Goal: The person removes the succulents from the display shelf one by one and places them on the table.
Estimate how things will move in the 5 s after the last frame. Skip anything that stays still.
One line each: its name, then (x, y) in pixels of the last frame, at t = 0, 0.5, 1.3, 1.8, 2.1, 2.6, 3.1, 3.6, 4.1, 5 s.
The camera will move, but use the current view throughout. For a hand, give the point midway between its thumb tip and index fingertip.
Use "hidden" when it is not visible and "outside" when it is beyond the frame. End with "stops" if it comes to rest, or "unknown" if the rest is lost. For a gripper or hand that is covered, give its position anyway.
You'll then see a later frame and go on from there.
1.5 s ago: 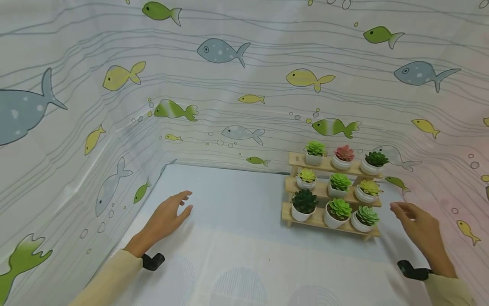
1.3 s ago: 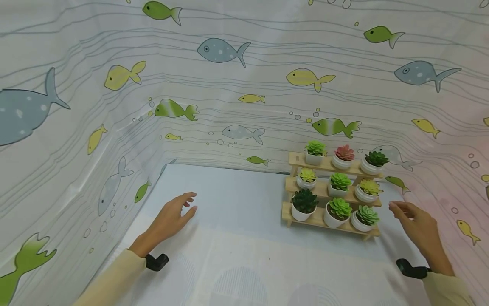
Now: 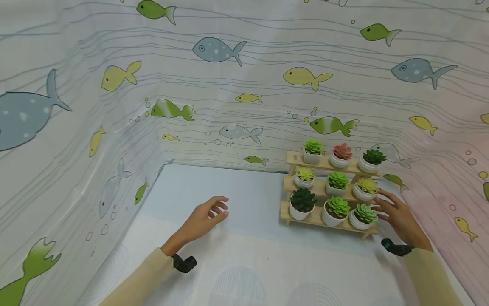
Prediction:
left hand: (225, 207) (243, 207) (271, 209) (281, 210) (286, 210) (293, 207) (296, 206) (297, 204) (298, 205) (294, 203)

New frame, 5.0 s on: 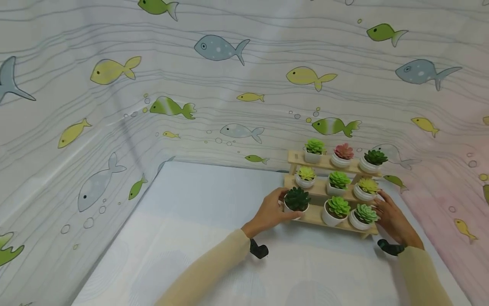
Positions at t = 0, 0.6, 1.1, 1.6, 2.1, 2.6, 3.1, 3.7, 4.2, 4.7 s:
dark green succulent in white pot: (296, 202) (275, 193) (258, 188) (239, 183) (228, 179) (217, 175) (205, 175) (198, 175) (189, 173) (188, 172)
left hand: (294, 202) (270, 192) (253, 188) (236, 185) (224, 179) (212, 175) (200, 175) (192, 175) (182, 172) (181, 170)

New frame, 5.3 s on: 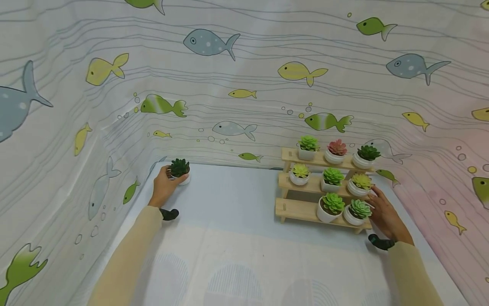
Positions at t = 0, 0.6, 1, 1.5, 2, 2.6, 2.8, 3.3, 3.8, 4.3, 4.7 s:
left hand: (173, 170) (173, 161) (182, 156) (208, 160) (238, 174) (270, 187) (280, 193) (304, 204) (313, 208) (322, 210) (324, 209)

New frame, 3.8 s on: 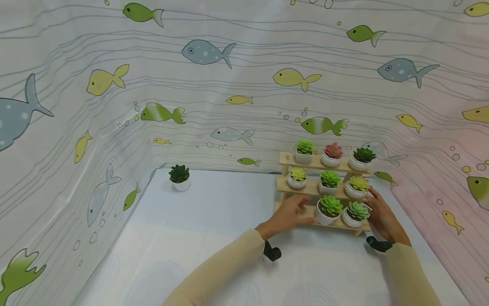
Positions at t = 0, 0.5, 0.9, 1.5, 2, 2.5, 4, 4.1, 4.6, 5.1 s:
bright green succulent in white pot: (329, 209) (329, 209) (329, 209) (329, 209) (328, 209) (326, 210) (297, 202) (294, 202) (278, 196) (263, 190)
left hand: (311, 211) (320, 213) (322, 211) (325, 209) (326, 209) (323, 209) (295, 203) (291, 202) (274, 196) (259, 190)

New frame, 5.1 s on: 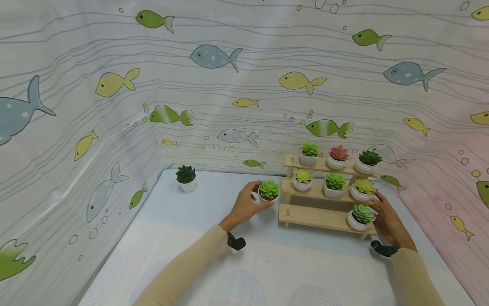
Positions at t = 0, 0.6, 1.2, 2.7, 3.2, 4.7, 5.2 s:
bright green succulent in white pot: (268, 193) (250, 186) (230, 179) (215, 178) stops
left hand: (264, 193) (246, 185) (226, 179) (211, 177) (210, 178) (254, 184) (277, 201)

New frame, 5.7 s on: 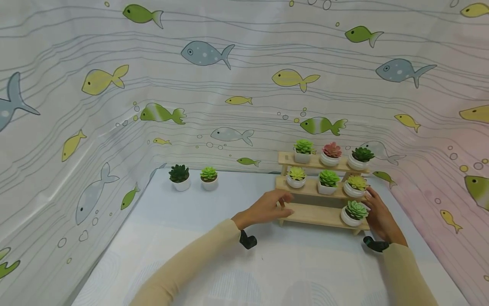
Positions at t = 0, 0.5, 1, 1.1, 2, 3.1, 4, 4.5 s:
left hand: (290, 206) (307, 204) (322, 208) (324, 209) (335, 209) (352, 215) (353, 216) (344, 216)

